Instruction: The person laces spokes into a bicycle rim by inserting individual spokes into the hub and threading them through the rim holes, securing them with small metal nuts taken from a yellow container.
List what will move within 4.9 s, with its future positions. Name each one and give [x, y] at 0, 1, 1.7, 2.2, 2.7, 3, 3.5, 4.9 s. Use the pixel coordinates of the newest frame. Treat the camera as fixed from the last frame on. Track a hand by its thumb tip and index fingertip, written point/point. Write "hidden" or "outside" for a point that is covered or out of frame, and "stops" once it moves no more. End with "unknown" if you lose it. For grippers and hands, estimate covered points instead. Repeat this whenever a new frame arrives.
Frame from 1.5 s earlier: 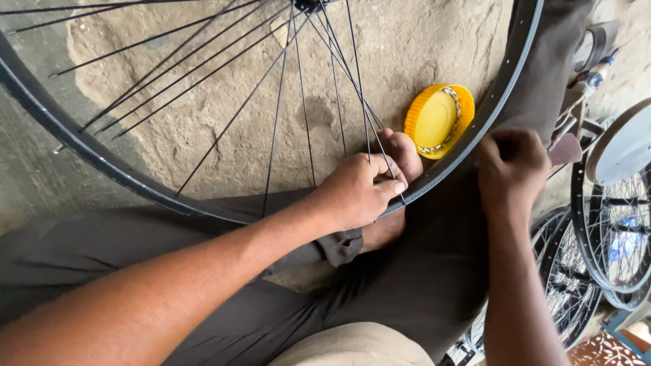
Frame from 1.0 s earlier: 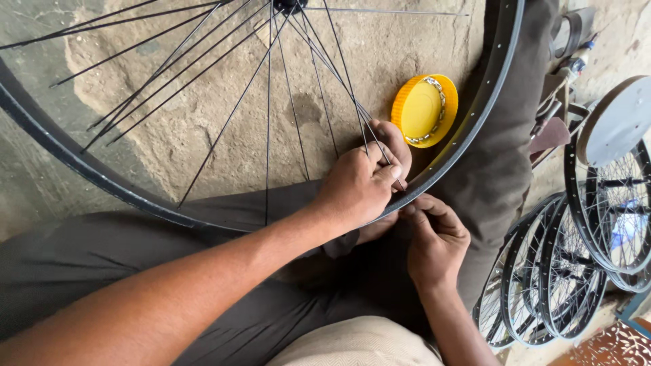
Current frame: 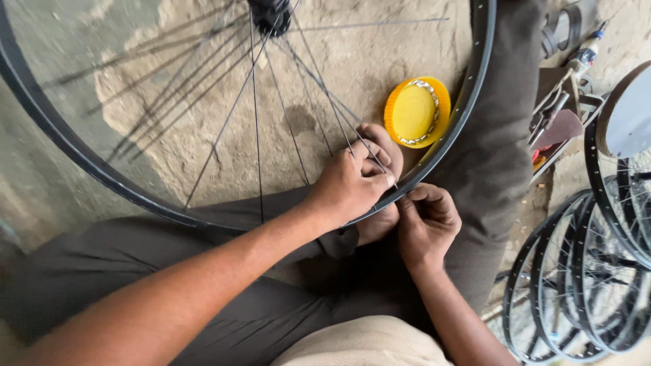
black bicycle wheel with hub and spokes: [269, 18] [287, 11] [280, 11] [288, 12] [282, 14] [283, 12] [285, 16] [298, 18]
left hand: [389, 175]/[383, 164] [394, 182]/[375, 175] [393, 183]/[371, 169] [393, 181]/[379, 169] [395, 179]/[379, 166] [395, 179]/[383, 163] [394, 178]/[381, 165] [383, 181]/[370, 188]
right hand: [402, 194]/[412, 194] [445, 117]/[456, 91] [425, 122]/[426, 106] [425, 124]/[430, 113] [395, 196]/[392, 191] [396, 194]/[398, 190] [395, 195]/[398, 188] [433, 166]/[436, 163]

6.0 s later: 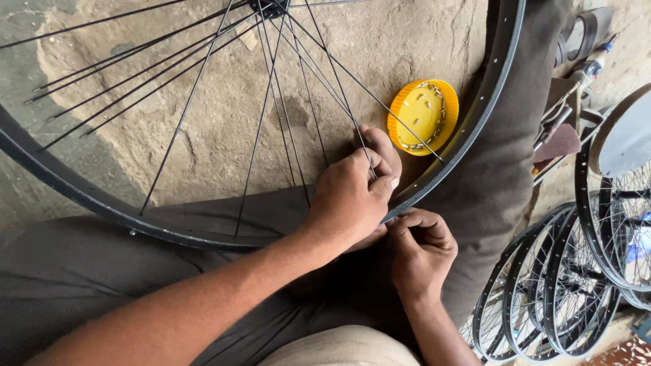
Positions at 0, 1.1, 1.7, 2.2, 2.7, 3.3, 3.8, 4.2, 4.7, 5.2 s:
black bicycle wheel with hub and spokes: [269, 8] outside outside outside outside outside [274, 6] outside outside outside
left hand: [396, 181]/[383, 175] [397, 196]/[392, 193] [403, 199]/[388, 193] [405, 200]/[392, 188] [399, 195]/[378, 195] [404, 191]/[383, 195] [379, 223]/[370, 208] [191, 196]/[234, 176] [8, 111]/[40, 87] [28, 112]/[21, 84]
right hand: [398, 221]/[405, 222] [391, 217]/[397, 208] [389, 216]/[393, 212] [389, 218]/[394, 211] [385, 216]/[388, 211] [391, 212]/[396, 205] [431, 232]/[421, 212] [322, 216]/[309, 198] [304, 240]/[298, 230] [304, 250]/[281, 231]

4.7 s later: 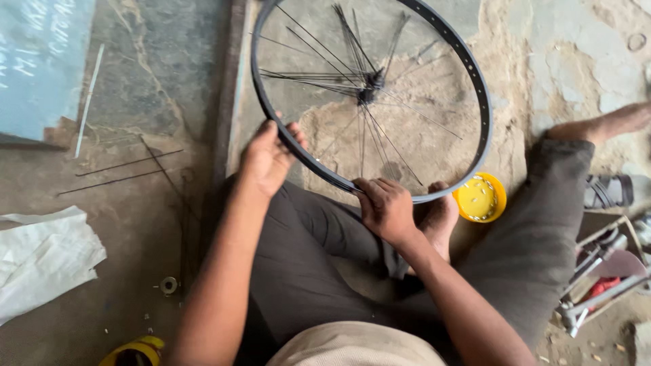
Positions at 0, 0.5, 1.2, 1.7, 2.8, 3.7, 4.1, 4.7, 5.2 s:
black bicycle wheel with hub and spokes: [370, 87] [358, 86] [351, 79] [349, 81] [351, 83] [349, 111] [343, 109] [346, 117] [346, 116]
left hand: [268, 121]/[279, 117] [267, 127]/[271, 117] [309, 99]/[302, 81] [360, 106]/[365, 106] [374, 110]/[376, 113] [398, 163]/[401, 171] [406, 173]/[408, 180] [408, 178]/[409, 185] [409, 182]/[410, 188]
right hand: [356, 191]/[355, 180] [355, 197]/[347, 179] [331, 195]/[324, 186] [417, 83]/[419, 93] [420, 117]/[414, 123] [452, 189]/[452, 182] [445, 205]/[441, 198] [419, 207]/[430, 203] [418, 204]/[431, 202]

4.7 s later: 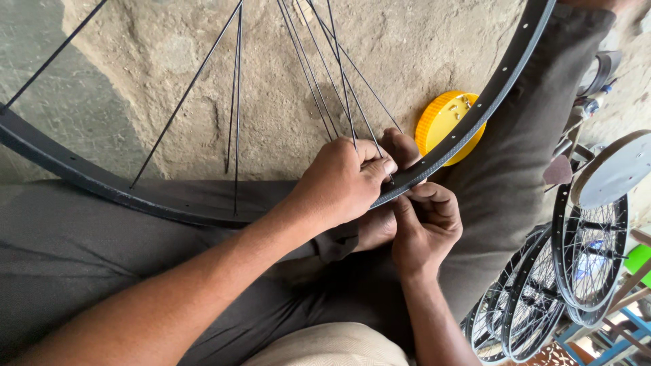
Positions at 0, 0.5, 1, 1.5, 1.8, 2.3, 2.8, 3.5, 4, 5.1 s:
black bicycle wheel with hub and spokes: [264, 10] [264, 10] outside outside outside outside outside outside outside outside
left hand: [391, 163]/[389, 169] [393, 172]/[391, 176] [402, 183]/[390, 181] [398, 185]/[382, 188] [398, 186]/[386, 186] [393, 190]/[383, 190] [396, 189]/[381, 187] [360, 181]/[335, 149] [392, 183]/[384, 182] [413, 179]/[403, 179]
right hand: [398, 195]/[416, 190] [399, 196]/[420, 194] [397, 199]/[415, 201] [399, 207]/[409, 212] [438, 186]/[446, 181] [472, 140]/[473, 129] [479, 132]/[484, 126] [488, 132]/[484, 120] [536, 160]/[533, 152] [404, 215]/[410, 220]

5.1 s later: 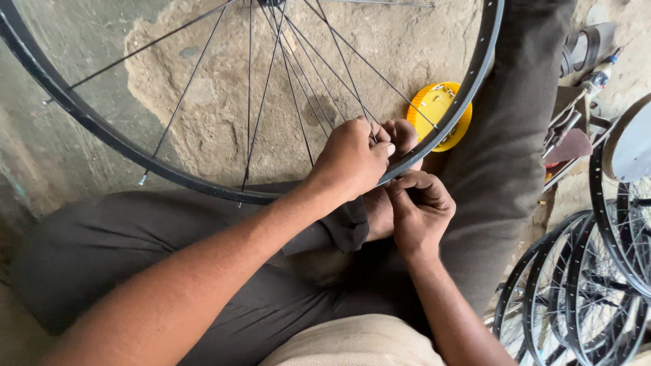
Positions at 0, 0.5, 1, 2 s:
black bicycle wheel with hub and spokes: [270, 6] outside outside [362, 10]
left hand: [390, 146]/[383, 149] [393, 158]/[386, 157] [402, 157]/[386, 156] [422, 177]/[412, 182]
right hand: [393, 182]/[399, 185] [391, 178]/[395, 175] [393, 177]/[400, 175] [417, 198]/[421, 195]

